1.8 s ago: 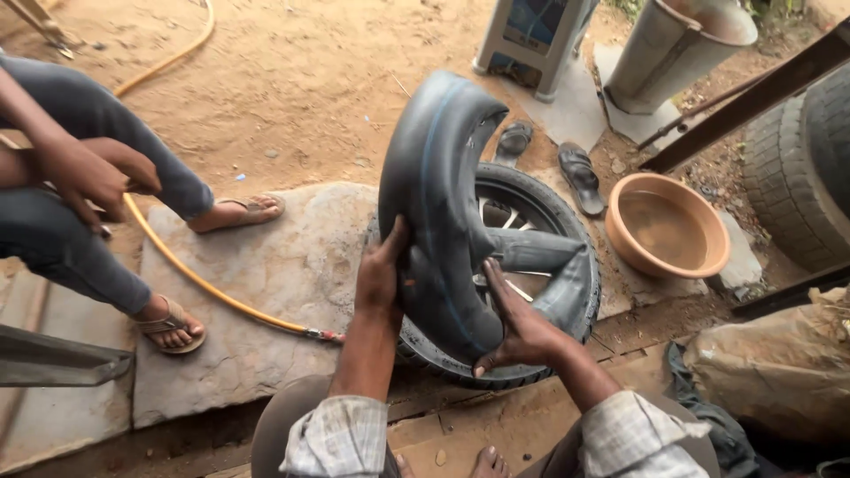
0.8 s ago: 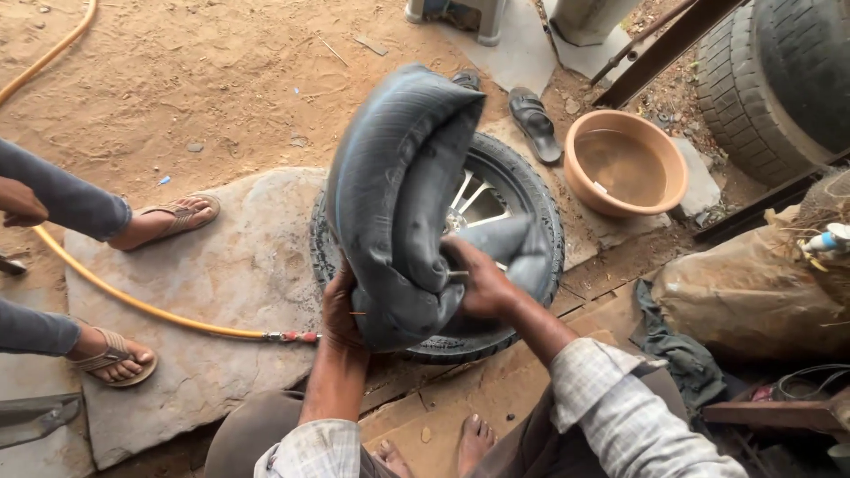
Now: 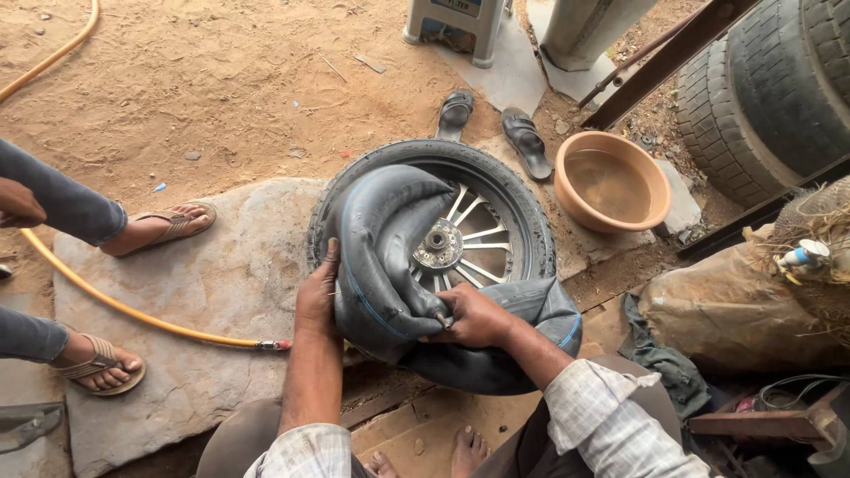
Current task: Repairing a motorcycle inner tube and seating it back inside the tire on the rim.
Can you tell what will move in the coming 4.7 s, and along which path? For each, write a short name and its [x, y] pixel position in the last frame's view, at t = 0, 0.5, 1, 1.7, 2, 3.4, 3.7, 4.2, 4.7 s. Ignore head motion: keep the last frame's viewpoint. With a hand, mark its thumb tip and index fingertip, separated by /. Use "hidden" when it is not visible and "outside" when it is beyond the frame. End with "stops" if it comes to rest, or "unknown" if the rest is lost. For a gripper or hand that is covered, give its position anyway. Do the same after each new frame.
black rubber inner tube with blue stripe: [418, 285] [418, 293] [424, 295] [424, 299] [426, 302] [423, 252] [414, 240] [487, 112] [484, 139]
left hand: [331, 239]/[357, 250] [340, 241]/[361, 258] [344, 244]/[360, 259] [343, 247]/[357, 258] [342, 250]/[356, 260] [376, 263]/[376, 266] [364, 241]/[370, 229] [268, 7]/outside [293, 152]/[301, 138]
right hand: [424, 340]/[419, 322] [426, 338]/[421, 322] [428, 337]/[421, 319] [427, 335]/[420, 317] [429, 338]/[423, 319] [493, 268]/[492, 254] [480, 296]/[483, 250] [675, 76]/[672, 79] [590, 121]/[572, 114]

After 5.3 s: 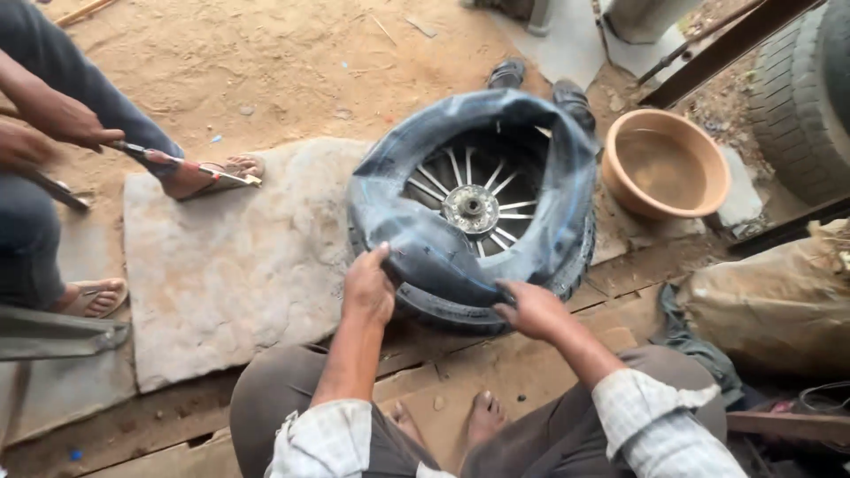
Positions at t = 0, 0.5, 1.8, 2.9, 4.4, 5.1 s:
black rubber inner tube with blue stripe: [471, 206] [486, 213] [477, 215] [477, 213] [485, 209] [494, 221]
left hand: [387, 241]/[393, 234] [426, 255]/[446, 257] [416, 278]/[441, 279] [413, 281]/[437, 283] [387, 271]/[404, 279] [417, 301]/[427, 300]
right hand: [500, 303]/[499, 274] [458, 318]/[460, 307] [451, 264]/[454, 265] [452, 269]/[431, 224] [633, 460]/[626, 463] [623, 379]/[628, 386]

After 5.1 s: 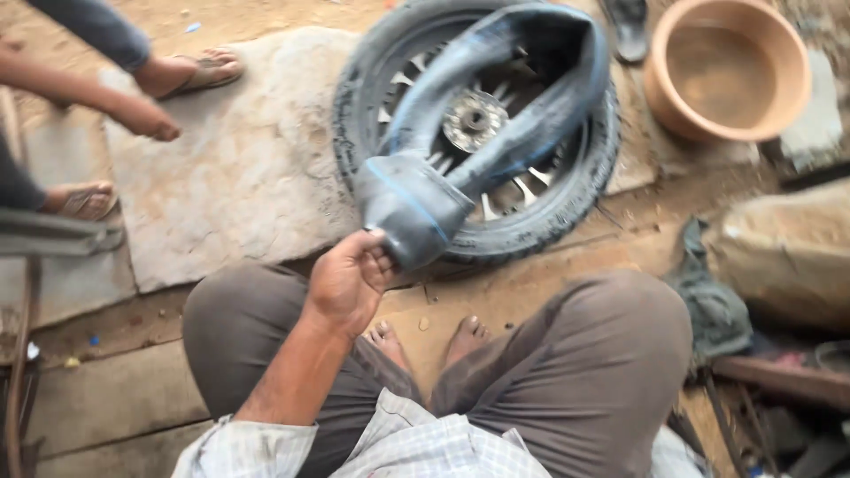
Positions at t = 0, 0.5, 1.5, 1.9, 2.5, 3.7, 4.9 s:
black rubber inner tube with blue stripe: [471, 139] [432, 135] [429, 130] [427, 124] [426, 128] [434, 131] [431, 138]
long metal hand file: hidden [829, 223] [427, 265] [458, 286] [460, 308] [402, 226] [425, 216]
left hand: [376, 230]/[386, 229] [392, 255]/[384, 203] [392, 262]/[385, 231] [392, 258]/[383, 229] [394, 260]/[389, 233] [399, 262]/[395, 245] [394, 259]/[393, 228]
right hand: [621, 319]/[625, 325] [753, 247]/[780, 244] [452, 300]/[442, 290] [484, 340]/[483, 297] [480, 346]/[478, 310] [425, 287]/[428, 252] [443, 271]/[445, 238]

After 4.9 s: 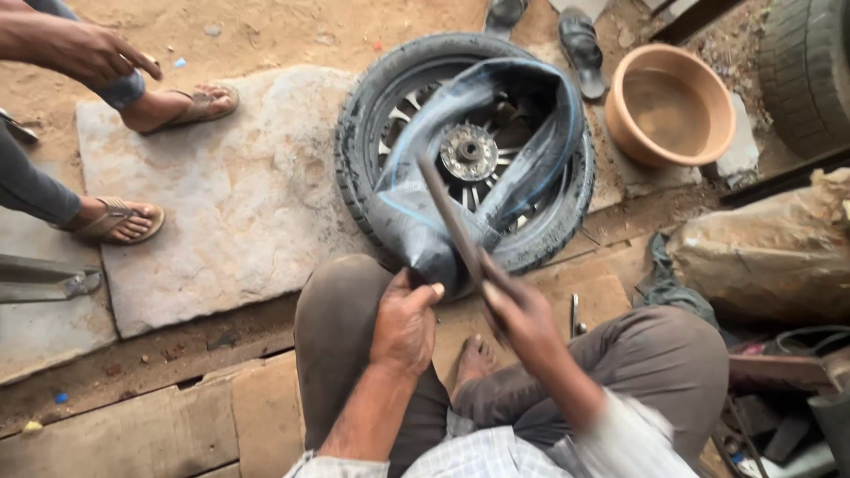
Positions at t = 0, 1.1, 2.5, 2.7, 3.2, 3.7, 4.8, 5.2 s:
long metal hand file: [461, 242] [478, 284] [437, 200] [475, 298] [471, 287] [472, 255] [474, 276] [434, 192]
left hand: [439, 285]/[437, 255] [438, 290]/[435, 253] [442, 293]/[445, 262] [432, 292]/[429, 251] [435, 290]/[434, 261] [441, 289]/[442, 262] [437, 292]/[438, 272] [438, 289]/[439, 273]
right hand: [486, 293]/[479, 262] [502, 324]/[494, 291] [468, 269]/[464, 235] [504, 339]/[494, 305] [500, 327]/[491, 295] [495, 307]/[488, 276] [500, 323]/[493, 289] [467, 274]/[462, 241]

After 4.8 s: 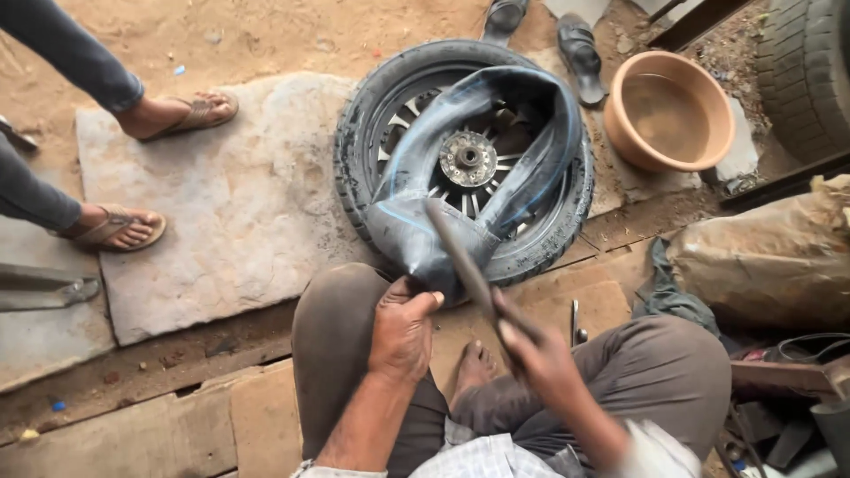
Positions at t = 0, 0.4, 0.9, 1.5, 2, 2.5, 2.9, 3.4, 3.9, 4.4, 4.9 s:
long metal hand file: [475, 281] [435, 199] [439, 222] [459, 220] [452, 214] [451, 217] [459, 288] [481, 321] [492, 333] [496, 337] [501, 337]
right hand: [501, 328]/[494, 295] [468, 279]/[463, 247] [467, 284]/[463, 253] [483, 289]/[476, 259] [477, 282]/[473, 251] [473, 287]/[471, 255] [488, 347]/[483, 314] [505, 358]/[498, 326] [514, 374]/[505, 342] [526, 378]/[513, 342] [524, 370]/[514, 338]

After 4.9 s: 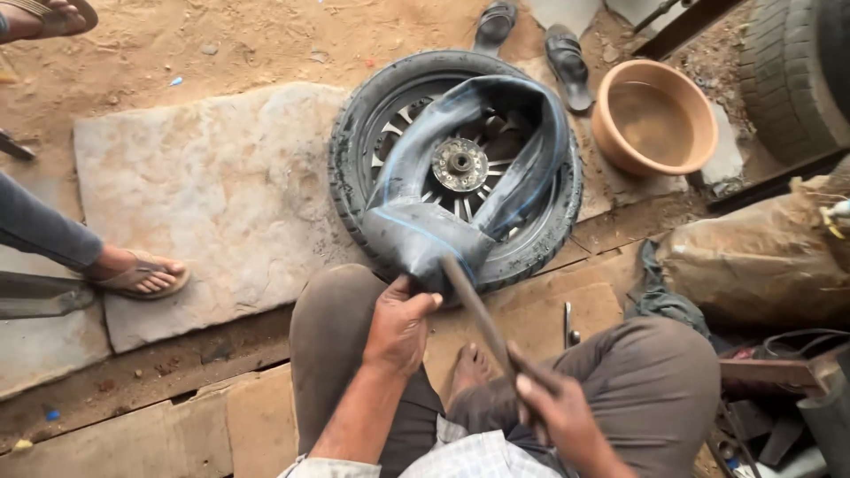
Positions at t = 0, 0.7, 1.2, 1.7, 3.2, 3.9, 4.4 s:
long metal hand file: [491, 339] [455, 284] [470, 322] [485, 341] [456, 296] [481, 345] [484, 340]
left hand: [438, 300]/[437, 269] [443, 305]/[443, 284] [441, 305]/[441, 278] [441, 303]/[437, 281] [432, 298]/[428, 281] [443, 302]/[441, 288] [440, 301]/[435, 290]
right hand: [515, 370]/[505, 339] [481, 346]/[475, 315] [493, 364]/[485, 331] [513, 382]/[502, 348] [492, 341]/[483, 312] [501, 374]/[491, 341] [515, 381]/[503, 351]

